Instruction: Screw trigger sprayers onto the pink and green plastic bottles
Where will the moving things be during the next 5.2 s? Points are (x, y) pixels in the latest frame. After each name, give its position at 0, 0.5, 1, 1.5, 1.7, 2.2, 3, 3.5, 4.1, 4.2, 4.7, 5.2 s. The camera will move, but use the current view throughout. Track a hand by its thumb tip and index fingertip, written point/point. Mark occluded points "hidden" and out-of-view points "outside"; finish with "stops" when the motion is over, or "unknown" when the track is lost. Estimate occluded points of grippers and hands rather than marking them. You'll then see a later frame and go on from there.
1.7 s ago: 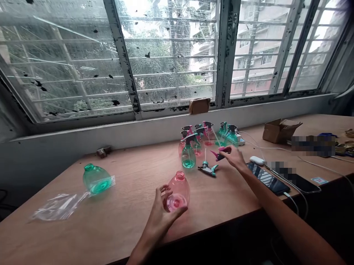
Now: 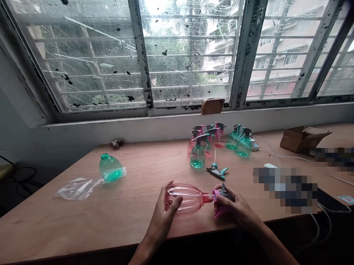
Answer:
pink plastic bottle: (186, 198) (190, 200) (191, 201) (193, 199) (193, 201) (193, 198) (193, 199) (194, 197) (194, 197) stops
left hand: (178, 192)/(173, 181) (191, 211)/(178, 183) (193, 219)/(177, 180) (190, 215)/(175, 179) (188, 213)/(180, 184) (189, 215)/(178, 182) (187, 213)/(178, 183) (187, 212)/(178, 181) (188, 213)/(178, 182) (187, 212)/(178, 182) (187, 218)/(178, 186) (186, 215)/(177, 185)
right hand: (216, 193)/(214, 191) (213, 203)/(213, 197) (210, 206)/(211, 201) (213, 201)/(213, 197) (212, 201)/(213, 198) (212, 202)/(213, 198) (213, 201)/(214, 197) (212, 201)/(214, 198) (213, 201)/(214, 197) (213, 201)/(214, 197) (216, 204)/(213, 199) (213, 204)/(212, 199)

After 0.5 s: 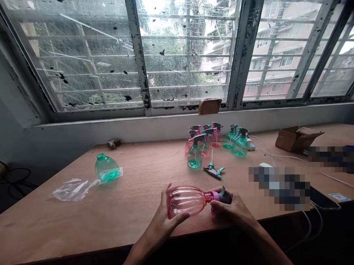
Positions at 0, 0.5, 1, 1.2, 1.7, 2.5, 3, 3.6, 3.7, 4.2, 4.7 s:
left hand: (188, 212)/(175, 184) (189, 221)/(174, 181) (186, 216)/(172, 180) (184, 214)/(177, 185) (185, 216)/(175, 183) (184, 214)/(175, 184) (184, 214)/(175, 183) (184, 214)/(175, 183) (183, 213)/(175, 184) (183, 219)/(174, 187) (182, 216)/(174, 186)

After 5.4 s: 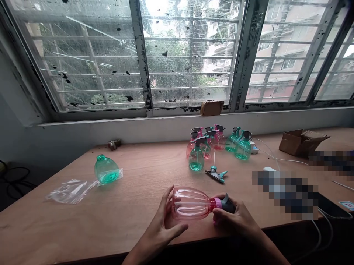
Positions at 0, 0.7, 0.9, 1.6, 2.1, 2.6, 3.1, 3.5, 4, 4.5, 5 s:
left hand: (184, 221)/(173, 187) (182, 217)/(175, 189) (184, 222)/(173, 187) (181, 217)/(175, 189) (178, 216)/(174, 190) (180, 220)/(174, 189) (180, 221)/(174, 189) (179, 221)/(172, 188) (178, 221)/(172, 190) (181, 220)/(175, 190) (184, 219)/(177, 190)

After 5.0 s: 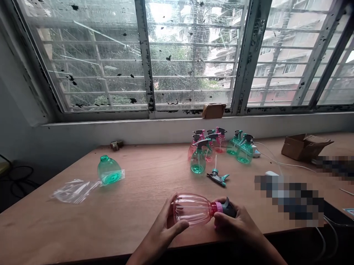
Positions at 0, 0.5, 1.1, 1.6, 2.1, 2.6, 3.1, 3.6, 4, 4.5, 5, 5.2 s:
pink plastic bottle: (192, 209) (193, 207) (193, 207) (194, 207) (196, 207) (195, 209) (194, 212) (196, 211) (197, 213) (194, 221) (194, 217) (192, 214)
pink and grey trigger sprayer: (227, 209) (227, 208) (228, 209) (229, 210) (232, 209) (231, 210) (231, 211) (232, 209) (231, 206) (229, 211) (228, 206) (238, 211)
left hand: (186, 221)/(179, 192) (187, 223)/(179, 191) (185, 222)/(177, 190) (181, 213)/(177, 192) (182, 216)/(177, 191) (184, 224)/(176, 191) (185, 229)/(176, 192) (187, 230)/(179, 192) (193, 239)/(181, 193) (196, 249)/(183, 202) (193, 244)/(181, 198) (191, 237)/(177, 193)
right hand: (212, 211)/(214, 207) (212, 211)/(213, 206) (212, 211)/(213, 207) (212, 212)/(212, 209) (215, 210)/(213, 208) (213, 213)/(212, 210) (212, 215)/(212, 209) (215, 212)/(214, 208) (215, 209)/(213, 209) (215, 216)/(214, 212) (214, 205)/(213, 209) (253, 195)/(224, 213)

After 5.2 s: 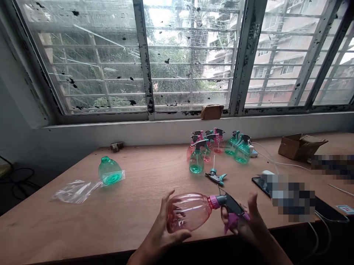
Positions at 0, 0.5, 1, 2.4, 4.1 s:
pink plastic bottle: (189, 211) (196, 220) (225, 159) (221, 153) (221, 153)
pink and grey trigger sprayer: (231, 207) (204, 187) (230, 144) (220, 138) (220, 138)
green plastic bottle: (110, 171) (110, 171) (110, 171) hidden (176, 196)
left hand: (189, 234)/(177, 193) (195, 243)/(195, 211) (194, 233)/(196, 215) unknown
right hand: (248, 194)/(222, 211) (197, 222)/(199, 192) (225, 153)/(228, 149) (217, 182)/(212, 175) unknown

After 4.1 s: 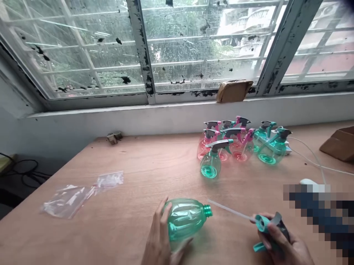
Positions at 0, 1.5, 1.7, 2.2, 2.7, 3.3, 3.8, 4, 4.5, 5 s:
green plastic bottle: (185, 218) (168, 239) (170, 249) (172, 247) outside outside outside (191, 256) (200, 263) hidden
left hand: (183, 231)/(172, 205) (175, 233)/(161, 207) (173, 216)/(167, 205) (169, 213)/(166, 205) (186, 232)/(183, 219) (192, 232)/(189, 228) (179, 230)/(177, 213) (178, 226)/(175, 209) (188, 238)/(182, 211) unknown

